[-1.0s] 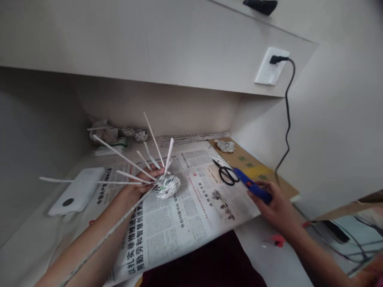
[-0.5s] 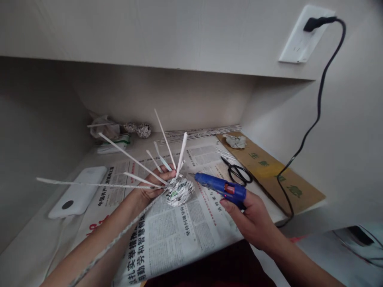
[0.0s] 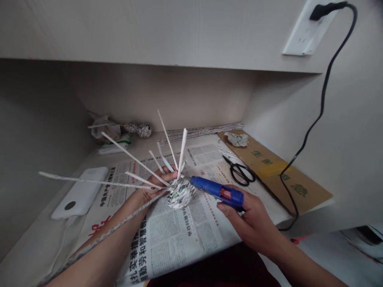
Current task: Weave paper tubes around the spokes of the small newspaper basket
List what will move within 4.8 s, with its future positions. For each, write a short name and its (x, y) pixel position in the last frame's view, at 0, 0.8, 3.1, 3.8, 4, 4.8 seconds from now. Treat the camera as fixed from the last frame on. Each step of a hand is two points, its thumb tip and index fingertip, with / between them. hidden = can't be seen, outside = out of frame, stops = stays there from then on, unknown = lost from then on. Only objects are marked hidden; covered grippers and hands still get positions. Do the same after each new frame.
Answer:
small woven newspaper basket with spokes: (181, 193) (179, 196) hidden (163, 166) stops
blue hot glue gun: (220, 191) (215, 198) (274, 167) stops
right hand: (220, 205)/(216, 196) (216, 209)/(222, 212) (170, 142)/(170, 142) (180, 149)/(176, 149) (180, 148)/(177, 149) (181, 150)/(177, 152)

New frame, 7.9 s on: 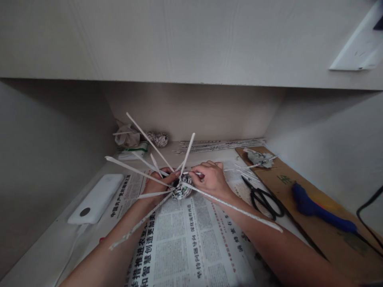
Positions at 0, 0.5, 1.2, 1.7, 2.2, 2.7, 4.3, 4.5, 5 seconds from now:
rolled newspaper tube: (235, 169) (235, 170) (235, 171) (236, 174) (236, 175) (236, 178) (236, 179) stops

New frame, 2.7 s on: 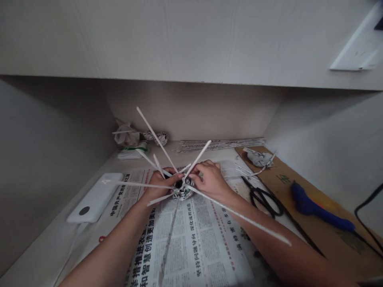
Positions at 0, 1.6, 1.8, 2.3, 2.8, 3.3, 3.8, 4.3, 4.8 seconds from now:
small woven newspaper basket with spokes: (184, 189) (183, 191) (182, 192) (183, 190) (182, 188) (183, 192) (185, 195) (189, 195) (189, 196)
rolled newspaper tube: (236, 177) (236, 178) (237, 179) (238, 179) (237, 176) (243, 189) (243, 183) (246, 183) (244, 187)
right hand: (191, 175)/(192, 176) (189, 178)/(188, 179) (190, 178)/(192, 181) (189, 177)/(192, 179) (196, 173)/(194, 174) (194, 185)/(185, 174) (189, 183)/(189, 179) (191, 181)/(193, 185) (194, 177)/(195, 183)

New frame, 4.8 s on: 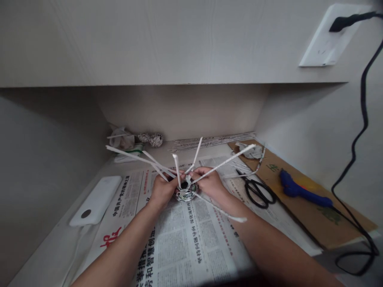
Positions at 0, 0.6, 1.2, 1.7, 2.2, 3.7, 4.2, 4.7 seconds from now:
small woven newspaper basket with spokes: (186, 191) (187, 192) (185, 195) (190, 196) (187, 201) (189, 195) (187, 198) (189, 202)
rolled newspaper tube: (236, 177) (237, 179) (237, 179) (239, 179) (237, 177) (232, 168) (230, 171) (233, 173)
left hand: (186, 175)/(185, 173) (190, 179)/(189, 178) (184, 174)/(183, 176) (177, 195)/(185, 174) (186, 186)/(186, 181) (184, 180)/(181, 179) (182, 188)/(180, 185) (179, 196)/(177, 190)
right hand: (190, 173)/(191, 178) (190, 175)/(193, 178) (187, 184)/(187, 181) (190, 183)/(192, 181) (187, 186)/(187, 185) (197, 166)/(194, 169) (184, 190)/(181, 183) (185, 199)/(185, 193)

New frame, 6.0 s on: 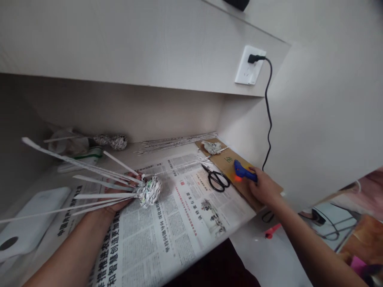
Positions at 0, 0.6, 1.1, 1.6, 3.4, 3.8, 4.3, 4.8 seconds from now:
blue hot glue gun: (245, 172) (177, 191) (169, 193) (164, 202) (249, 172) (229, 180) (269, 179) (244, 174)
right hand: (249, 179)/(247, 168) (188, 206)/(186, 211) (182, 205)/(180, 205) (177, 213)/(172, 207) (247, 181)/(247, 179) (233, 189)/(232, 186) (267, 186)/(268, 180) (249, 177)/(250, 167)

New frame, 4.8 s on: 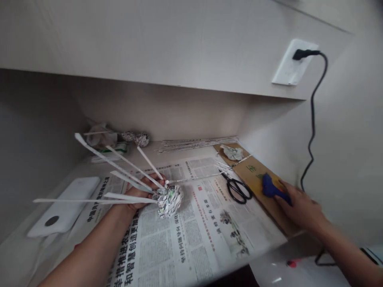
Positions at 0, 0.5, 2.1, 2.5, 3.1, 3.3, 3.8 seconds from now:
small woven newspaper basket with spokes: (169, 200) (170, 200) hidden hidden (171, 186) stops
rolled newspaper tube: (214, 175) (206, 176) hidden hidden (224, 163) (224, 164) (222, 166)
rolled newspaper tube: hidden hidden (220, 157) (220, 157) (224, 160) (224, 162) (222, 167)
right hand: (278, 193)/(280, 182) (182, 158)/(181, 159) (188, 170)/(184, 169) (188, 171)/(182, 171) (189, 175)/(183, 176) (189, 176)/(185, 179) (185, 177)/(184, 182)

